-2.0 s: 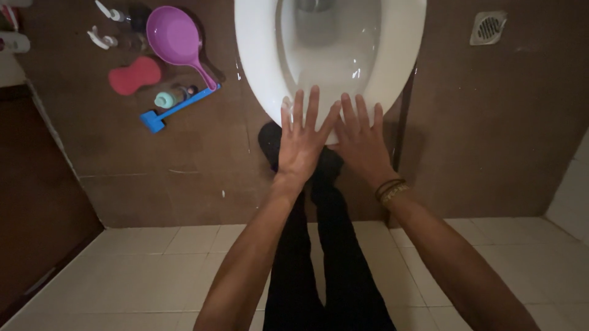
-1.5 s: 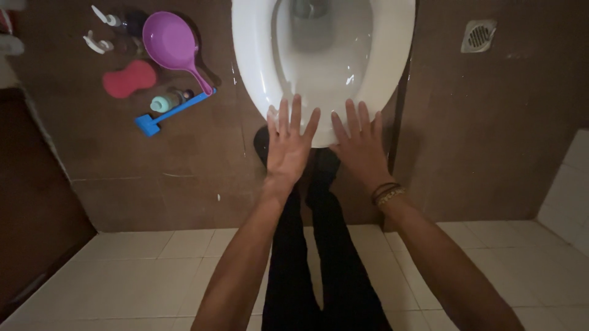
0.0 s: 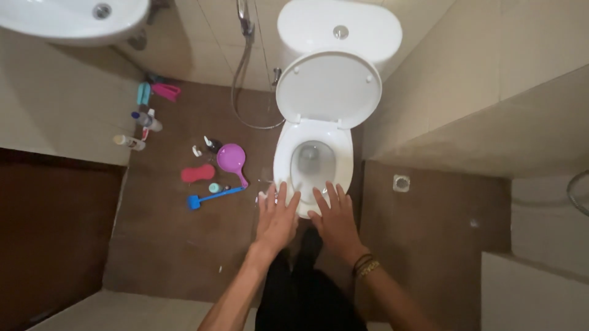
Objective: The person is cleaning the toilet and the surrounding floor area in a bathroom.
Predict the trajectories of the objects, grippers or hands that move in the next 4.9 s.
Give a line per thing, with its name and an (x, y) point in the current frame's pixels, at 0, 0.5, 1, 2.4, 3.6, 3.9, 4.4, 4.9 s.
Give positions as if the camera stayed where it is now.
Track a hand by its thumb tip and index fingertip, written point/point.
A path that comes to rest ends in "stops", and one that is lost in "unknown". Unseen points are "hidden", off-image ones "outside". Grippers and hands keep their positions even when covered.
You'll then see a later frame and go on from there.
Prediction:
left hand: (295, 216)/(297, 193) (297, 231)/(297, 203) (267, 248)/(259, 220) (175, 298)/(161, 272) (163, 242)/(142, 224) (152, 218)/(131, 202) (162, 191)/(148, 176) (183, 200)/(168, 186)
right hand: (310, 214)/(315, 189) (312, 227)/(315, 199) (299, 231)/(300, 200) (191, 285)/(183, 257) (185, 230)/(165, 211) (184, 206)/(167, 186) (193, 187)/(176, 168) (194, 197)/(178, 180)

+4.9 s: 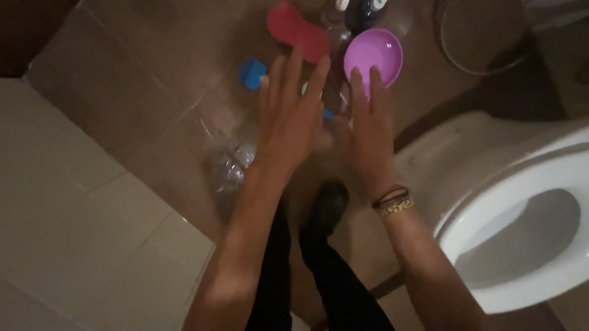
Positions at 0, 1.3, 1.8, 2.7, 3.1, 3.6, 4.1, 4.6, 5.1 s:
mint green cleaner bottle with purple label: (306, 90) (306, 90) (306, 90) (319, 81) (327, 88) (353, 144) (416, 293) outside outside
left hand: (319, 105)/(326, 58) (319, 100)/(318, 62) (317, 99)/(320, 63) (319, 97)/(321, 72) (326, 107)/(327, 70) (342, 163)/(352, 106) (347, 254)/(408, 215) outside outside
right hand: (341, 119)/(358, 70) (324, 102)/(333, 69) (328, 101)/(332, 66) (324, 100)/(327, 71) (335, 106)/(332, 73) (350, 157)/(359, 113) (383, 269)/(431, 236) outside outside

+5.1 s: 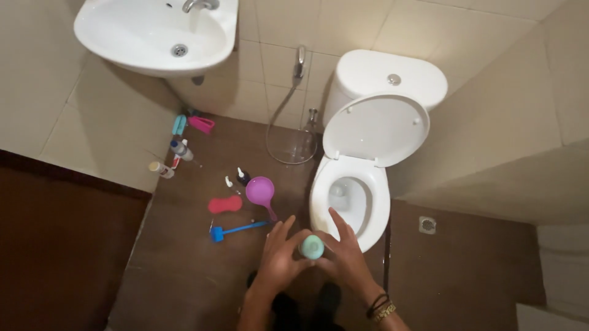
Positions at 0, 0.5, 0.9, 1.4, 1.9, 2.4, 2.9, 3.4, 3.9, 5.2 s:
mint green cleaner bottle with purple label: (312, 248) (374, 253) (422, 240) (432, 244) (407, 250) (407, 240) (408, 233) (398, 238) (401, 233) (403, 238)
left hand: (312, 262)/(308, 231) (374, 265)/(363, 231) (421, 250)/(406, 216) (429, 254)/(413, 216) (408, 263)/(398, 233) (409, 254)/(401, 230) (412, 238)/(399, 223) (405, 235)/(396, 232) (400, 218)/(403, 223) (403, 226)/(404, 226)
right hand: (314, 261)/(313, 231) (372, 263)/(380, 234) (402, 258)/(417, 222) (414, 257)/(430, 227) (392, 262)/(404, 238) (392, 254)/(404, 242) (397, 244)/(402, 235) (393, 245)/(389, 240) (398, 242)/(386, 246) (399, 243)/(388, 245)

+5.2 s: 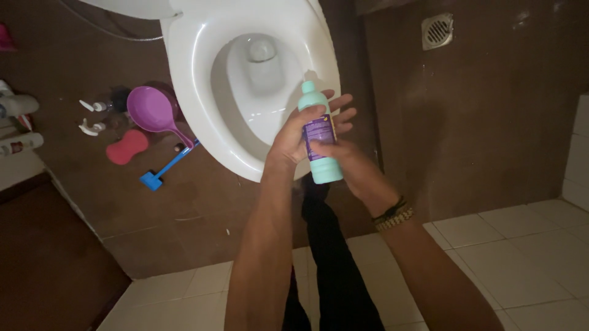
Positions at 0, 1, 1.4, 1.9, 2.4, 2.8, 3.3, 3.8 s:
mint green cleaner bottle with purple label: (319, 134) (277, 119) (259, 119) (242, 125) (242, 130) (243, 136) (246, 143) (251, 159)
left hand: (318, 107)/(331, 90) (274, 95)/(291, 74) (252, 95)/(268, 71) (233, 102)/(247, 77) (236, 107)/(246, 84) (235, 114)/(242, 90) (238, 122)/(242, 100) (243, 140)/(246, 115)
right hand: (317, 143)/(307, 143) (273, 126)/(271, 135) (255, 126)/(256, 136) (239, 130)/(238, 139) (235, 133)/(236, 149) (238, 138)/(239, 154) (242, 147)/(243, 163) (247, 164)/(248, 179)

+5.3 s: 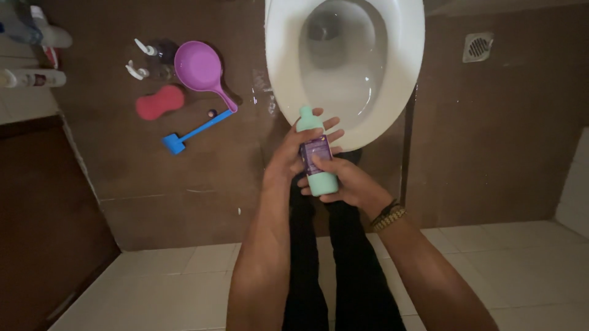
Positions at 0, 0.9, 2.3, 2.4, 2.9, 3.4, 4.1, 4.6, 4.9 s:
mint green cleaner bottle with purple label: (316, 153) (301, 135) (335, 112) (337, 113) (346, 112) (349, 116) (323, 127) (305, 133) (307, 133)
left hand: (319, 132)/(320, 111) (305, 114)/(308, 95) (344, 91)/(344, 70) (346, 91)/(348, 70) (357, 91)/(357, 71) (361, 95)/(362, 75) (337, 109)/(343, 89) (321, 116)/(332, 98) (322, 116)/(334, 98)
right hand: (317, 156)/(305, 170) (300, 138)/(287, 151) (338, 115)/(316, 131) (340, 115)/(320, 130) (348, 116)/(326, 130) (352, 118)/(330, 131) (324, 129)/(302, 138) (306, 136)/(284, 141) (306, 137)/(285, 142)

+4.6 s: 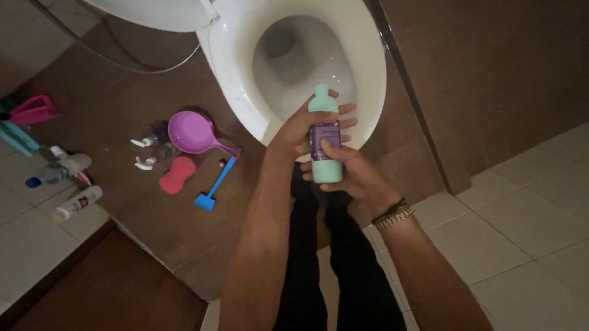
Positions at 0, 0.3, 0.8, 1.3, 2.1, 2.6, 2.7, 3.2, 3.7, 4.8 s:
mint green cleaner bottle with purple label: (325, 136) (326, 136) (352, 136) (359, 137) (361, 143) (355, 151) (352, 154) (345, 164) (342, 171) (332, 179)
left hand: (333, 115)/(336, 93) (334, 115)/(337, 93) (361, 115)/(361, 94) (368, 118)/(364, 96) (372, 124)/(368, 101) (364, 133)/(361, 109) (362, 136)/(360, 112) (355, 146)/(357, 125) (351, 155)/(354, 134) (344, 165)/(349, 145)
right hand: (327, 140)/(309, 152) (327, 140)/(310, 152) (353, 141)/(335, 151) (361, 143)/(344, 155) (363, 148)/(345, 159) (356, 156)/(339, 166) (353, 160)/(337, 169) (346, 170)/(329, 176) (342, 176)/(324, 184) (333, 185)/(315, 190)

